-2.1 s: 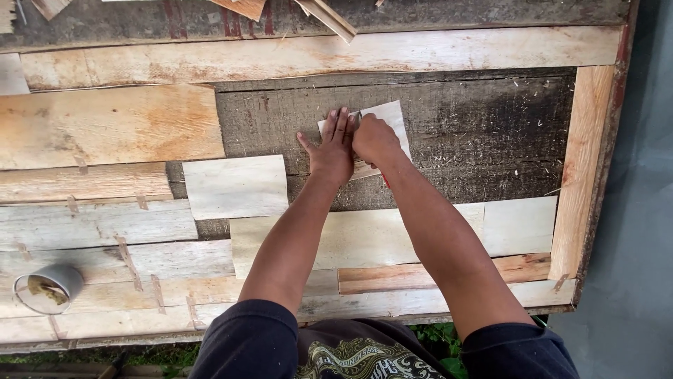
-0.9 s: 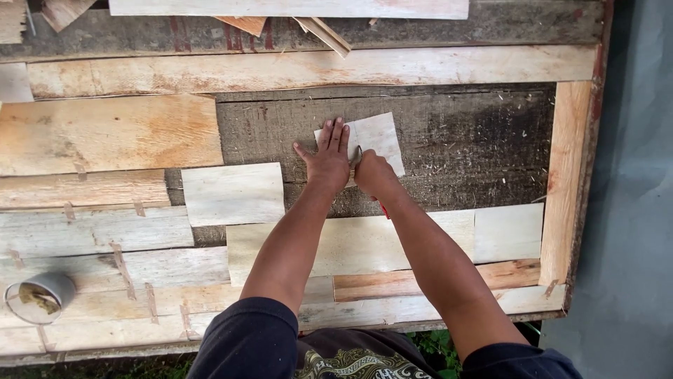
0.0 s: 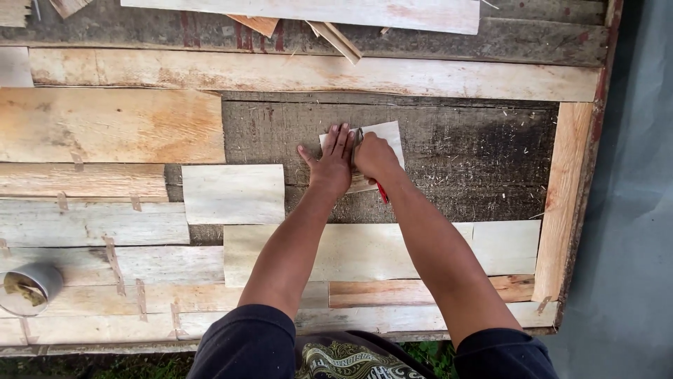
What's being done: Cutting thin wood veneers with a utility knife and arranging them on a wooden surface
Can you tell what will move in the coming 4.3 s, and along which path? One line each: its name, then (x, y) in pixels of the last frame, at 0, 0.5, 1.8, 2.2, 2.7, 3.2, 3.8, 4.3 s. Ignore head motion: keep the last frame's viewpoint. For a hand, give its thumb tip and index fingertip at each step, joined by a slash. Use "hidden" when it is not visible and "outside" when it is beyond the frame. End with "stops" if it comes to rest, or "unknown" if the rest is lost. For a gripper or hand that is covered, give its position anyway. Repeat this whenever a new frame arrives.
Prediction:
red utility knife: (372, 168) (377, 193) (375, 173) (355, 161) (346, 146) stops
pale veneer sheet with brown streak: (370, 149) (370, 153) (357, 159) (367, 152) stops
left hand: (343, 164)/(352, 135) (348, 168)/(351, 136) (331, 176)/(321, 155) (332, 165)/(329, 135) (332, 166)/(329, 134) (332, 167)/(322, 132) stops
right hand: (359, 145)/(364, 152) (360, 181)/(369, 182) (365, 174)/(371, 169) (353, 164)/(356, 169) (344, 149)/(351, 152) (342, 149)/(349, 151) (343, 150)/(349, 151) (345, 157)/(349, 152)

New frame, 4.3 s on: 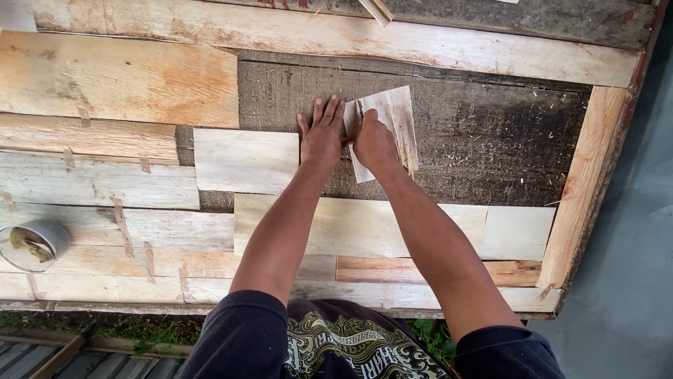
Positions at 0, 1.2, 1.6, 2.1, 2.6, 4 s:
red utility knife: (363, 118) (362, 118) (361, 115) (364, 125) (368, 141) (374, 165)
pale veneer sheet with brown streak: (385, 127) (387, 128) (387, 126) (386, 126) (386, 129) (405, 140)
left hand: (348, 141)/(341, 102) (342, 144)/(348, 104) (342, 145)/(347, 103) (346, 141)/(347, 102) (351, 139)/(347, 102) (343, 123)/(346, 114)
right hand: (364, 130)/(367, 126) (359, 134)/(366, 124) (362, 127)/(366, 120) (367, 137)/(369, 131) (369, 154)/(373, 151) (364, 153)/(373, 143)

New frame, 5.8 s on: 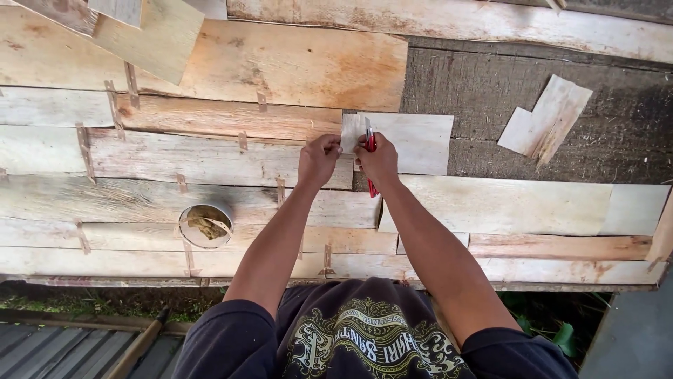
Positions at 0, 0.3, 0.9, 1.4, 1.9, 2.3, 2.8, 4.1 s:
red utility knife: (371, 156) (373, 156) (373, 153) (373, 153) (373, 154) (373, 153) (374, 152) (399, 145)
small pale veneer strip: (352, 133) (353, 132) (352, 131) (351, 129) (351, 129) (352, 127) (351, 127) (378, 115)
left hand: (339, 150)/(341, 140) (336, 151)/(340, 142) (328, 146)/(338, 139) (327, 146)/(338, 139) (327, 145)/(339, 138) (327, 146)/(339, 139) (328, 145)/(339, 138) (342, 134)/(349, 127)
right hand: (356, 148)/(359, 143) (357, 147)/(359, 143) (357, 146)/(360, 140) (358, 143)/(362, 138) (359, 144)/(362, 138) (357, 143)/(361, 139) (357, 143)/(359, 138) (384, 134)/(389, 128)

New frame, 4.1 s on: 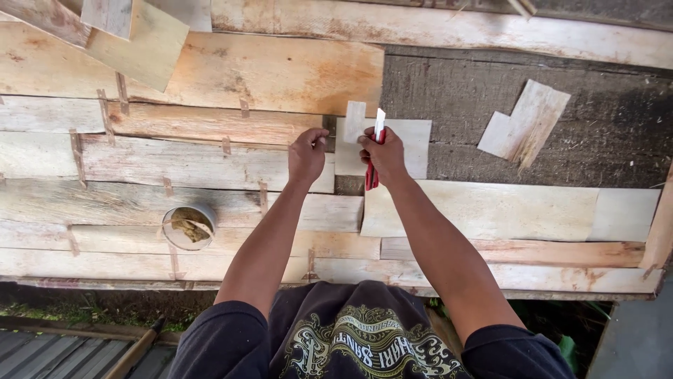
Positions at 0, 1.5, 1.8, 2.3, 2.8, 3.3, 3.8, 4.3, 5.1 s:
red utility knife: (375, 149) (479, 110) (475, 118) (475, 120) (441, 160) (440, 167) stops
small pale veneer strip: (354, 121) (457, 86) (451, 90) stops
left hand: (320, 140)/(327, 133) (452, 92)/(453, 90) (440, 96)/(438, 85) (425, 92)/(430, 78) (415, 127)/(419, 113) (420, 146)/(426, 119) (419, 151)/(428, 121) stops
right hand: (360, 139)/(365, 133) (469, 100)/(469, 94) (469, 103)/(466, 99) (468, 105)/(465, 101) (428, 158)/(431, 154) (427, 163)/(429, 160) (427, 165)/(429, 161) stops

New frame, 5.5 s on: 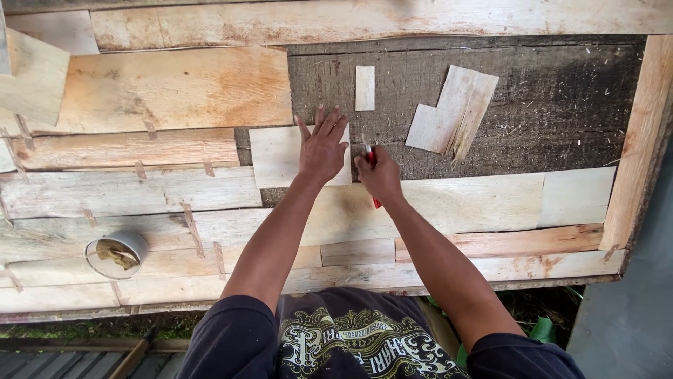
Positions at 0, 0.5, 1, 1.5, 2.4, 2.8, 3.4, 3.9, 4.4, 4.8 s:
red utility knife: (372, 166) (382, 127) (373, 122) (283, 183) (251, 180) (256, 170) (252, 171) (255, 172) stops
small pale veneer strip: (365, 88) (367, 87) (365, 91) (261, 168) (235, 148) (241, 144) stops
left hand: (345, 144)/(347, 116) (360, 108)/(366, 73) (357, 103)/(363, 76) (256, 177)/(260, 177) (236, 162)/(243, 167) (241, 160)/(246, 163) stops
right hand: (359, 160)/(363, 159) (376, 106)/(378, 111) (359, 105)/(362, 112) (266, 177)/(273, 180) (241, 162)/(249, 171) (249, 151)/(256, 159) (245, 153)/(254, 158) (248, 154)/(257, 160) stops

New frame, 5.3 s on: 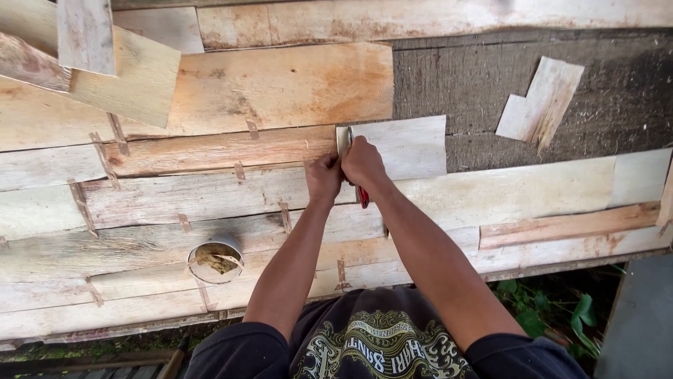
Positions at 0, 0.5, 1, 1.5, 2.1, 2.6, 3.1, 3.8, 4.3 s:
red utility knife: (357, 166) (406, 153) (495, 135) (505, 112) (491, 109) (497, 108) (494, 115) (496, 122) (501, 129)
small pale veneer strip: (343, 141) (393, 121) (481, 104) (486, 92) stops
left hand: (344, 156)/(346, 160) (390, 140)/(390, 134) (474, 120)/(473, 114) (478, 101)/(476, 93) (482, 105)/(485, 76) (482, 104)/(483, 72) stops
right hand: (349, 147)/(353, 153) (399, 133)/(400, 140) (488, 116)/(490, 121) (497, 100)/(494, 105) (486, 98)/(486, 104) (492, 97)/(491, 102) (490, 103)/(488, 107) (491, 111)/(491, 115) (496, 121)/(494, 124)

